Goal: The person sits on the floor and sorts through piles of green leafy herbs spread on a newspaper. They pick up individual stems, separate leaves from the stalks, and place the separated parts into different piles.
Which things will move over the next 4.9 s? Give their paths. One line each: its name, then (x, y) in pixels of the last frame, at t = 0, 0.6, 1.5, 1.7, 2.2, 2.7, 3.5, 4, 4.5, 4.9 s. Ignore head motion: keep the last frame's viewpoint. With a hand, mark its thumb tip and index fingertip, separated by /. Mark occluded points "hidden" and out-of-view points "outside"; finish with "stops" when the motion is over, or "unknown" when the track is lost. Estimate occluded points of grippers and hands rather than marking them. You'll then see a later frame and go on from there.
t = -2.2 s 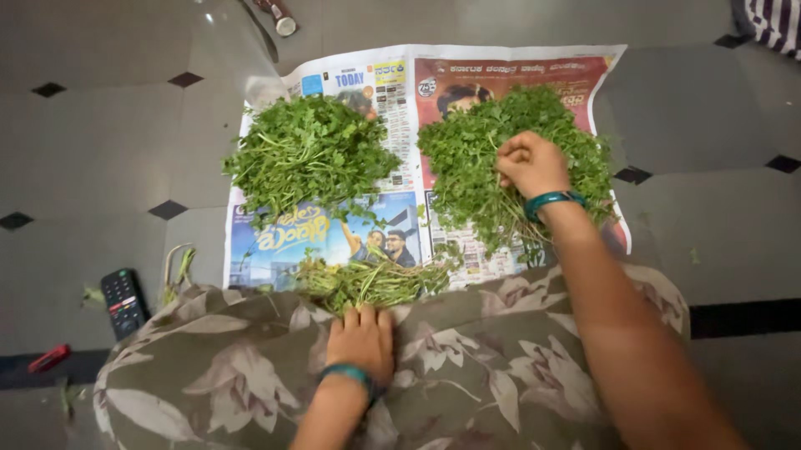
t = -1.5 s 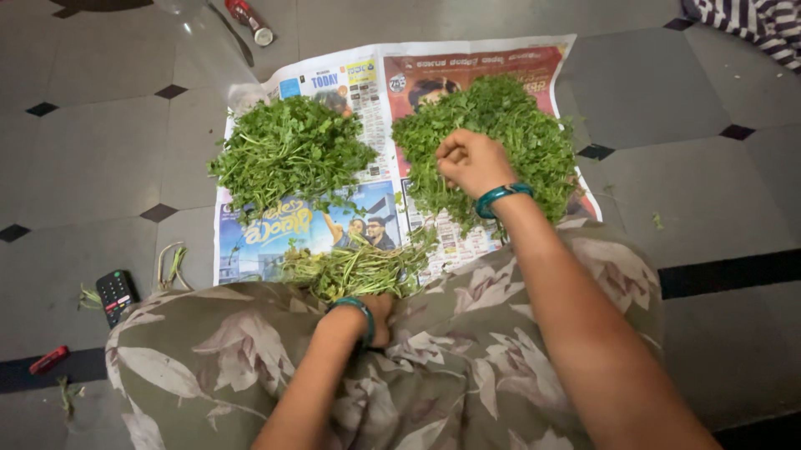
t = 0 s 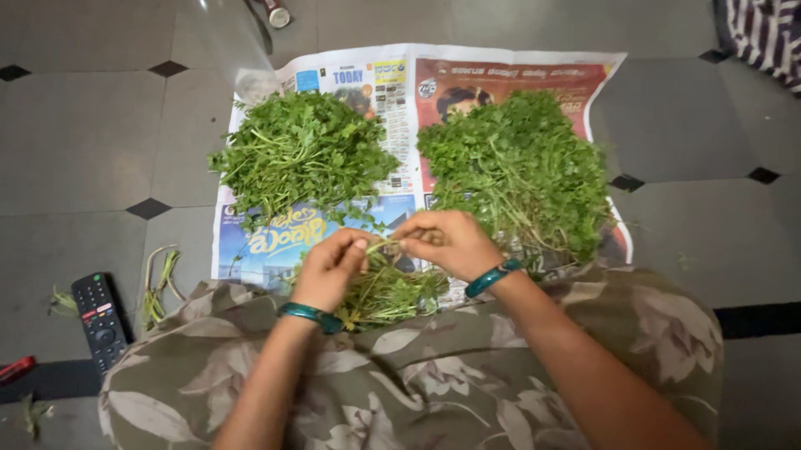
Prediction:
short thin coriander stem: (380, 244) (394, 255) hidden hidden hidden hidden hidden hidden hidden hidden
leafy coriander sprig: hidden hidden hidden (525, 200) (479, 209) (445, 193) (408, 203) (411, 214) (413, 221) (399, 222)
left hand: (366, 243)/(376, 244) (392, 258)/(393, 262) (407, 322)/(402, 298) (407, 317)/(405, 276) (473, 205)/(480, 222) (413, 220)/(416, 220) (361, 241)/(366, 246) (371, 249)/(375, 262) (370, 250)/(374, 256) (361, 247)/(364, 249)
right hand: (405, 246)/(396, 236) (400, 260)/(395, 256) (528, 228)/(537, 215) (526, 211)/(537, 205) (479, 221)/(475, 217) (476, 195)/(484, 181) (448, 215)/(448, 195) (435, 209)/(426, 212) (442, 205)/(436, 211) (537, 152)/(520, 158)

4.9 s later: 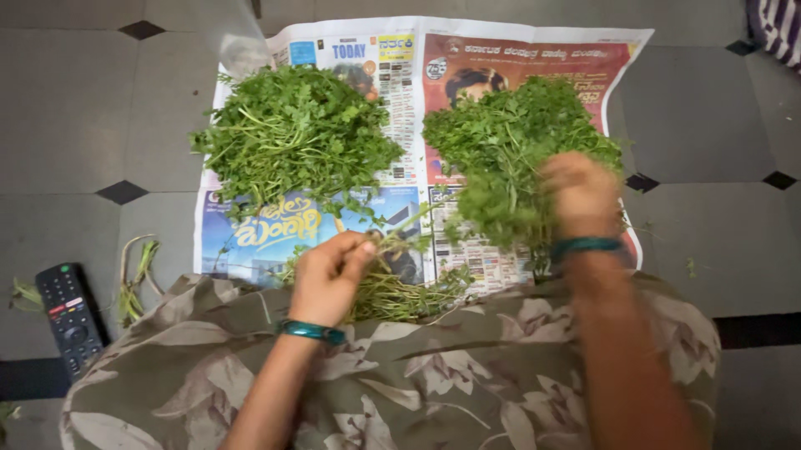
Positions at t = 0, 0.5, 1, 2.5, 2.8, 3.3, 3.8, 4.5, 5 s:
leafy coriander sprig: (413, 220) (429, 233) hidden hidden hidden hidden hidden hidden hidden
long coriander stalk with root: hidden hidden hidden (350, 226) (338, 227) (365, 234) (357, 231) (346, 225) (354, 221)
left hand: (372, 246)/(375, 247) (366, 251)/(369, 243) (393, 262)/(395, 255) (314, 208)/(335, 218) (313, 207)/(335, 216) (359, 223)/(367, 224) (373, 227)/(371, 232) (357, 219)/(360, 223) (346, 211)/(360, 218)
right hand: (563, 149)/(545, 154) (542, 165)/(525, 149) (444, 52)/(425, 49) (476, 221)/(469, 211) (541, 203)/(526, 181) (408, 245)/(403, 234) (421, 256)/(408, 244) (408, 252)/(398, 246) (435, 222)/(423, 218)

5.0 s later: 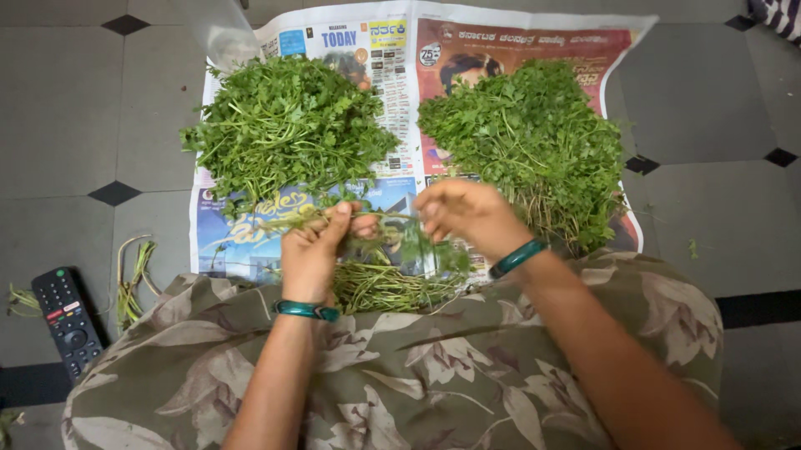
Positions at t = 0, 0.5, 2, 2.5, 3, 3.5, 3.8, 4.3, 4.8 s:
long coriander stalk with root: (350, 215) (358, 221) (352, 213) (346, 211) (347, 215) (335, 208) (336, 211) (297, 209) hidden
left hand: (341, 204)/(356, 211) (352, 210)/(377, 204) (307, 197)/(343, 206) (289, 196)/(325, 200) (297, 197)/(330, 205) (268, 197)/(299, 200) (274, 194)/(308, 200) (254, 198)/(286, 204) (382, 261)/(385, 255)
right hand: (431, 213)/(419, 209) (384, 238)/(375, 232) (406, 232)/(392, 225) (401, 245)/(384, 238) (408, 235)/(393, 244) (409, 225)/(391, 233) (408, 239)/(396, 237) (423, 237)/(413, 244) (467, 105)/(454, 100)

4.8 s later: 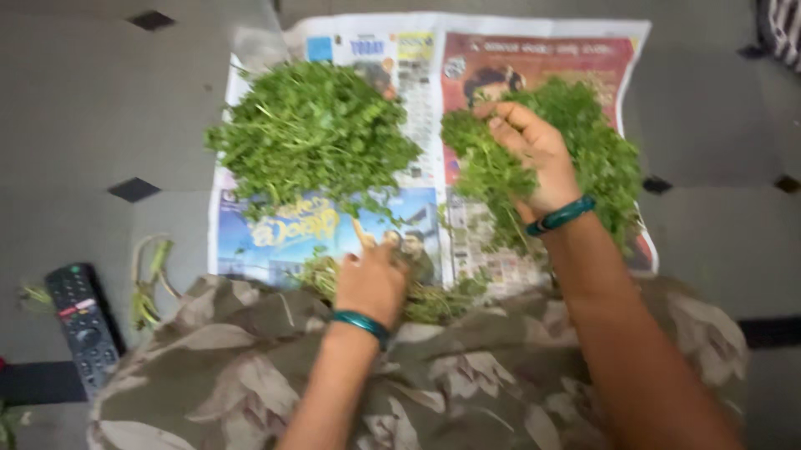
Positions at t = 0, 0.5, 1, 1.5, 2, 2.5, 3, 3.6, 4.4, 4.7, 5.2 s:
thick-stemmed coriander sprig: hidden hidden hidden hidden hidden (530, 178) (550, 145) (530, 203) (664, 139) (609, 168) (619, 172)
left hand: (395, 272)/(397, 266) (430, 293)/(432, 285) (438, 288)/(438, 280) (424, 307)/(418, 266) (414, 311)/(411, 274) (418, 312)/(413, 266) (421, 290)/(418, 254) (517, 222)/(518, 182) (509, 218)/(513, 170) (561, 186)/(553, 169) (522, 196)/(526, 186)
right hand: (493, 124)/(480, 117) (336, 180)/(327, 109) (354, 134)/(316, 101) (559, 168)/(557, 144) (573, 188)/(570, 182) (524, 217)/(528, 194) (583, 158)/(595, 141) (539, 200)/(550, 186) (788, 154)/(799, 159) (695, 163)/(715, 157) (729, 160)/(750, 163)

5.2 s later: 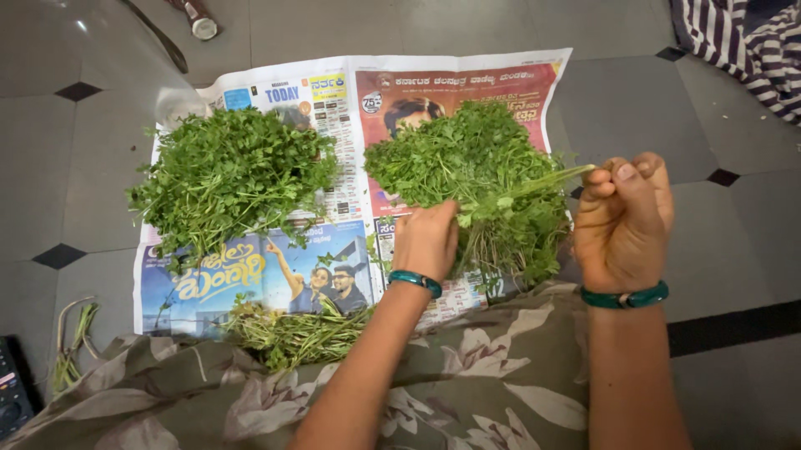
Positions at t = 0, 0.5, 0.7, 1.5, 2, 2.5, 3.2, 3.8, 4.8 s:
thick-stemmed coriander sprig: (526, 191) (529, 176) (479, 198) (364, 272) (370, 287) (375, 298) (386, 294) (394, 294) (383, 290)
left hand: (452, 221)/(455, 210) (418, 240)/(414, 205) (384, 227)/(377, 191) (319, 247)/(321, 238) (323, 245)/(328, 231) (360, 259)/(360, 237) (363, 254)/(362, 245) (366, 252)/(365, 244) (361, 241)/(368, 236)
right hand: (620, 171)/(639, 172) (639, 170)/(649, 172) (551, 179)/(570, 176) (364, 281)/(356, 254) (456, 215)/(435, 194) (375, 263)/(370, 249) (380, 261)/(374, 258) (387, 258)/(379, 254) (378, 257)/(373, 254)

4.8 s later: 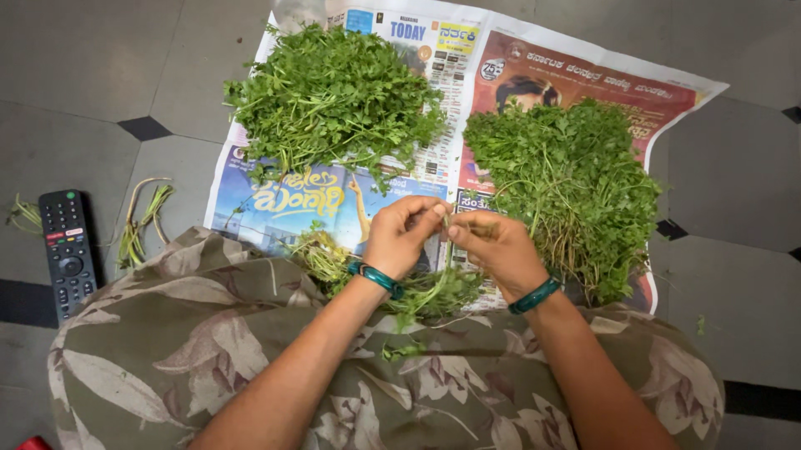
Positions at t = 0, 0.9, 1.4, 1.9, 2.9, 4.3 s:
left hand: (440, 212)/(445, 208) (419, 181)/(425, 176) (431, 193)/(441, 193) (417, 189)/(425, 203) (425, 275)/(425, 267) (545, 278)/(559, 220)
right hand: (455, 233)/(448, 228) (484, 207)/(471, 210) (455, 221)/(438, 217) (497, 218)/(483, 232) (398, 128)/(389, 62) (655, 190)/(659, 182)

